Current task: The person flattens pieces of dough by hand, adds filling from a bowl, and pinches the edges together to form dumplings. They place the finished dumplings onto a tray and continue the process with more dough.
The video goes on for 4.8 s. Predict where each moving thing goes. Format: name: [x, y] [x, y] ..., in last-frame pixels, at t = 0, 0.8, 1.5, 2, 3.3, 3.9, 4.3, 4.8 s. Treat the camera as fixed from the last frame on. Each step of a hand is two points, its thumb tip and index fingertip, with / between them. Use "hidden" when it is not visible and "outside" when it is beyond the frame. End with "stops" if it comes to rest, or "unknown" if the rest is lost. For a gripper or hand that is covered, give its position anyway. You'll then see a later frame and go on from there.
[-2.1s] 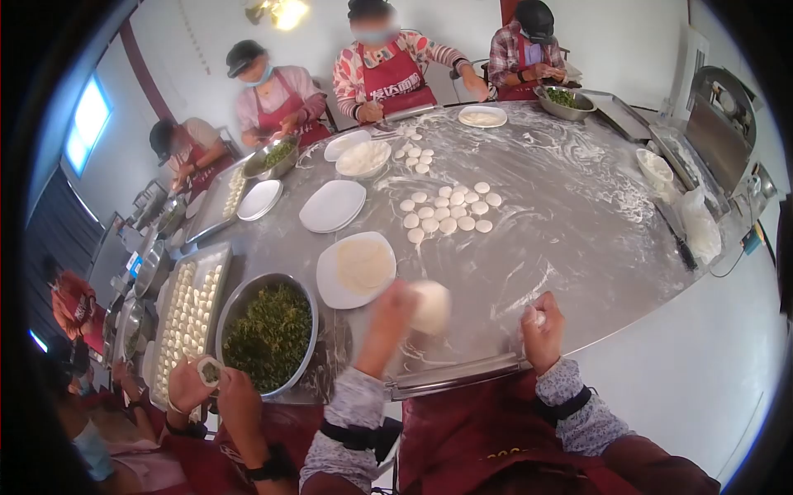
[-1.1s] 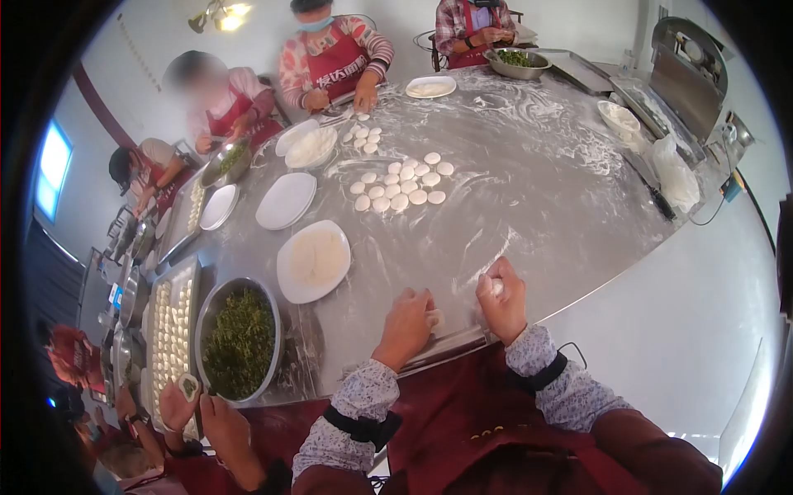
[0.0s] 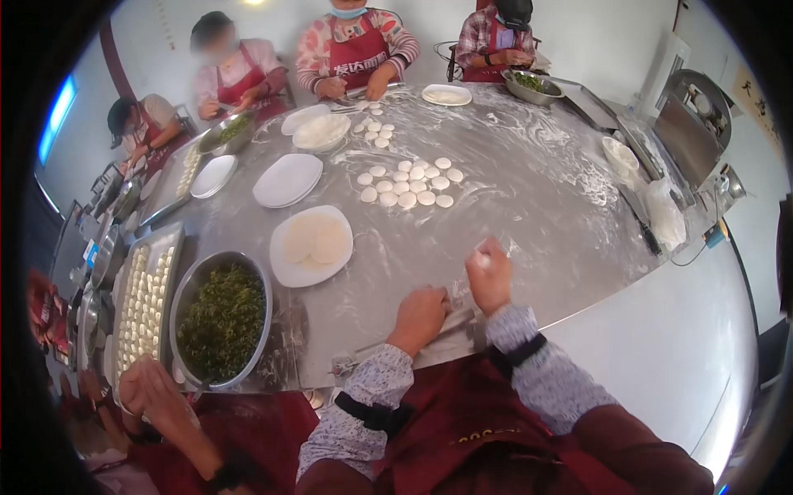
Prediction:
metal dough roller with white handle: [449, 324] [457, 314] [442, 344] [454, 323] [443, 343] [399, 339] [399, 345] [423, 347]
round piece of dough: [447, 302] [456, 295] [451, 315] [455, 302] [448, 317] [454, 300] [457, 306] [330, 248]
left hand: [446, 304]/[442, 301] [452, 291]/[447, 288] [441, 304]/[439, 302] [452, 305]/[451, 300] [442, 308]/[442, 304] [448, 304]/[449, 295] [454, 305]/[453, 303] [324, 251]/[311, 237]
right hand: [474, 256]/[480, 257] [462, 242]/[469, 243] [486, 274]/[492, 274] [474, 254]/[480, 254] [489, 273]/[495, 275] [471, 249]/[477, 250] [480, 259]/[485, 262] [486, 272]/[491, 277]

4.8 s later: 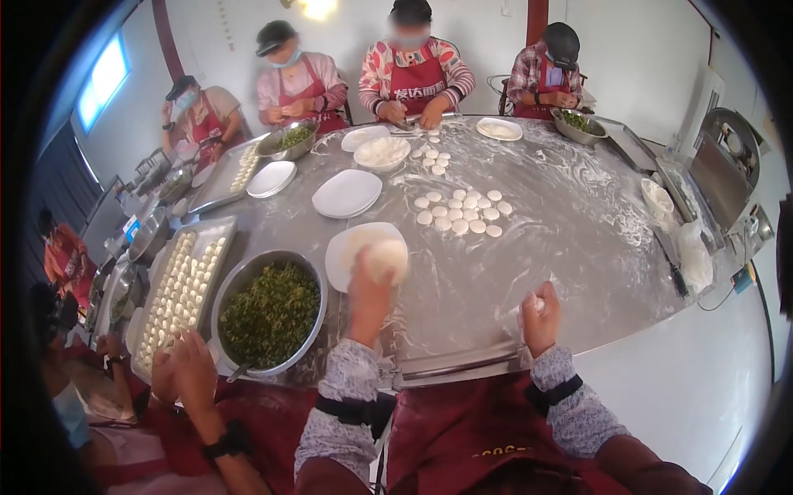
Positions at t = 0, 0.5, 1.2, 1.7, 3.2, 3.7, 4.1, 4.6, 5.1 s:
metal dough roller with white handle: [461, 363] [478, 349] [476, 328] [484, 346] [464, 352] [472, 354] [485, 356] [500, 347] [499, 336]
bunch of small dough rounds: [481, 217] [481, 217] [481, 217] [481, 217] [470, 304] [451, 295] [443, 305] stops
left hand: [385, 262]/[374, 248] [481, 360]/[478, 336] [475, 333]/[463, 312] [479, 351]/[477, 335] [476, 323]/[493, 304] [472, 322]/[476, 315] [472, 330]/[471, 326] [493, 333]/[489, 332] [492, 326]/[490, 319]
right hand: [528, 298]/[531, 303] [532, 295]/[527, 294] [510, 325]/[511, 299] [554, 326]/[553, 309] [546, 336]/[548, 318] [527, 294]/[523, 301] [529, 295]/[528, 299] [526, 282]/[523, 286] [519, 273]/[518, 276]

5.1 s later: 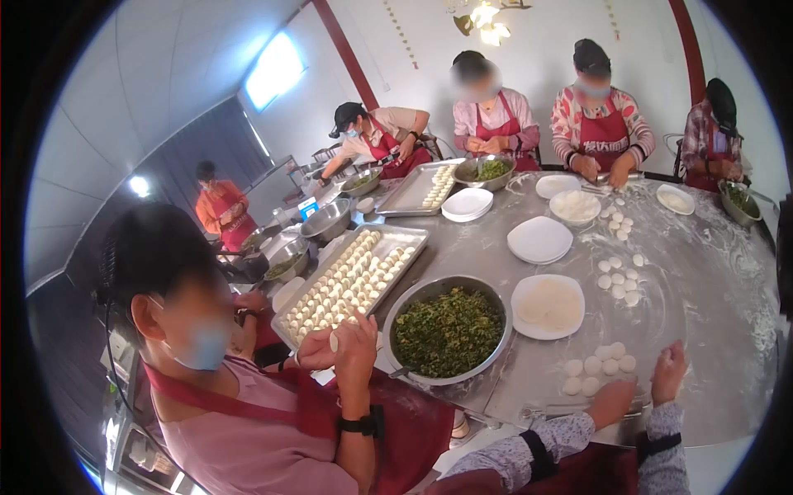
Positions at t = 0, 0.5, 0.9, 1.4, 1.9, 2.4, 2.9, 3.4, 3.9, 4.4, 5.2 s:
metal dough roller with white handle: [629, 410] [631, 414] [630, 413] [626, 416] [624, 422] [622, 429] [611, 432] [614, 433] [615, 433] [607, 432] [608, 426]
right hand: [667, 355]/[664, 358] [671, 357]/[669, 362] [670, 355]/[670, 358] [669, 362]/[669, 366] [673, 364]/[671, 370] [671, 380]/[670, 383] [671, 391]/[670, 393] [670, 395]/[668, 397] [669, 392]/[667, 394] [670, 391]/[669, 388] [671, 377]/[671, 378]

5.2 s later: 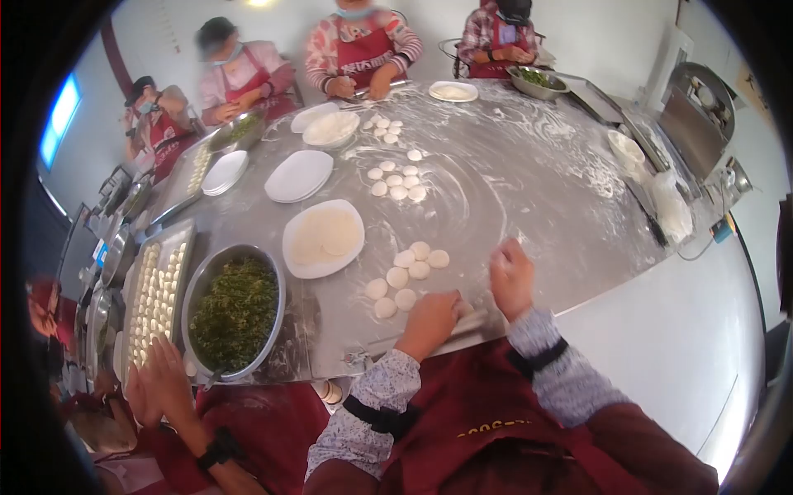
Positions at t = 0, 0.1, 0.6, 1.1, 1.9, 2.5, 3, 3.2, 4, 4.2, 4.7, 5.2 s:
metal dough roller with white handle: [454, 332] [451, 339] [449, 337] [434, 328] [454, 310] [456, 311] [451, 327] [459, 307] [455, 318] [453, 317] [450, 327] [448, 332]
round piece of dough: [468, 318] [460, 318] [460, 315] [350, 254] stops
round piece of dough: hidden hidden [404, 298] [408, 300] [461, 284] [462, 288] [461, 303] [465, 290] [461, 298] [461, 291] [460, 304] [460, 306]
left hand: [457, 306]/[455, 302] [454, 308]/[451, 305] [457, 299]/[456, 298] [410, 300]/[411, 288] [463, 286]/[458, 285] [459, 287]/[453, 288] [455, 293]/[451, 291] [458, 285]/[455, 284] [455, 295]/[455, 293] [455, 284]/[453, 283] [452, 291]/[451, 288] [452, 290]/[450, 288]
right hand: [498, 255]/[499, 256] [508, 276]/[507, 278] [506, 268]/[505, 269] [489, 248]/[488, 250] [474, 228]/[474, 230] [482, 237]/[483, 238] [491, 251]/[492, 251] [476, 230]/[477, 231] [489, 245]/[489, 245] [482, 237]/[483, 237] [493, 251]/[494, 252] [498, 261]/[499, 261]

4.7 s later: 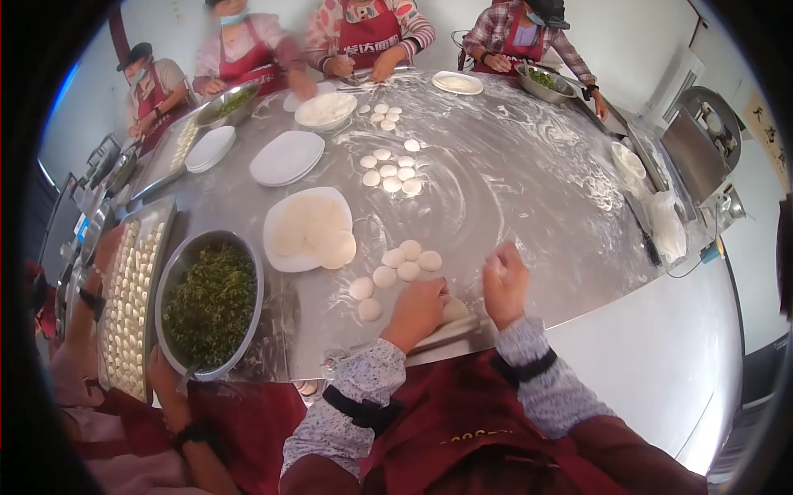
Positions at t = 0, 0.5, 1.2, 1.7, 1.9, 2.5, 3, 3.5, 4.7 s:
metal dough roller with white handle: [440, 337] [437, 342] [452, 313] [456, 313] [439, 345] [445, 338] [450, 331] [442, 332] [454, 345]
round piece of dough: [451, 311] [451, 313] [457, 292] [462, 291] [450, 314] [457, 310] [455, 307] [451, 303] [473, 303]
left hand: [444, 297]/[442, 293] [444, 296]/[441, 293] [452, 291]/[450, 287] [453, 288]/[452, 285] [444, 295]/[444, 291] [446, 298]/[448, 292] [447, 299]/[448, 294] [441, 293]/[444, 288] [468, 291]/[465, 277]
right hand: [493, 260]/[493, 260] [497, 270]/[497, 270] [478, 235]/[479, 234] [476, 233]/[475, 232] [502, 271]/[501, 279] [495, 262]/[495, 262] [491, 253]/[492, 253] [487, 251]/[488, 252] [493, 298]/[495, 290]

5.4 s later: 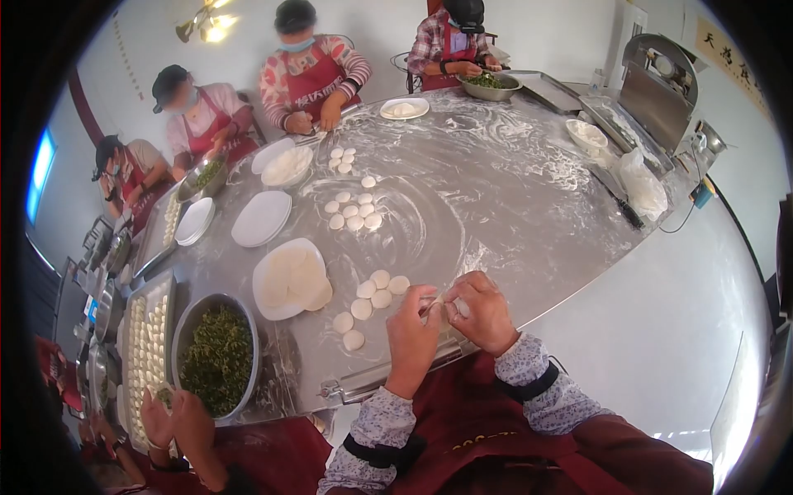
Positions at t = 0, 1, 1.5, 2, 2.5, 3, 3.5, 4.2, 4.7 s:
metal dough roller with white handle: [436, 359] [431, 357] [438, 352] [429, 357] [436, 353] [427, 357] [420, 359] [413, 359] [413, 361]
round piece of dough: [439, 309] [440, 316] [441, 309] [440, 316] [438, 310] [439, 317] [428, 324] [416, 319] [423, 323]
left hand: [438, 306]/[432, 291] [433, 308]/[429, 294] [441, 309]/[435, 295] [434, 308]/[429, 295] [435, 310]/[429, 294] [433, 308]/[428, 295] [423, 310]/[421, 297] [402, 300]/[399, 286] [416, 308]/[410, 290]
right hand: [452, 303]/[455, 296] [453, 302]/[455, 297] [453, 306]/[456, 300] [453, 305]/[455, 298] [451, 307]/[454, 300] [452, 304]/[457, 299] [458, 299]/[463, 291] [433, 309]/[434, 302] [438, 307]/[440, 300]

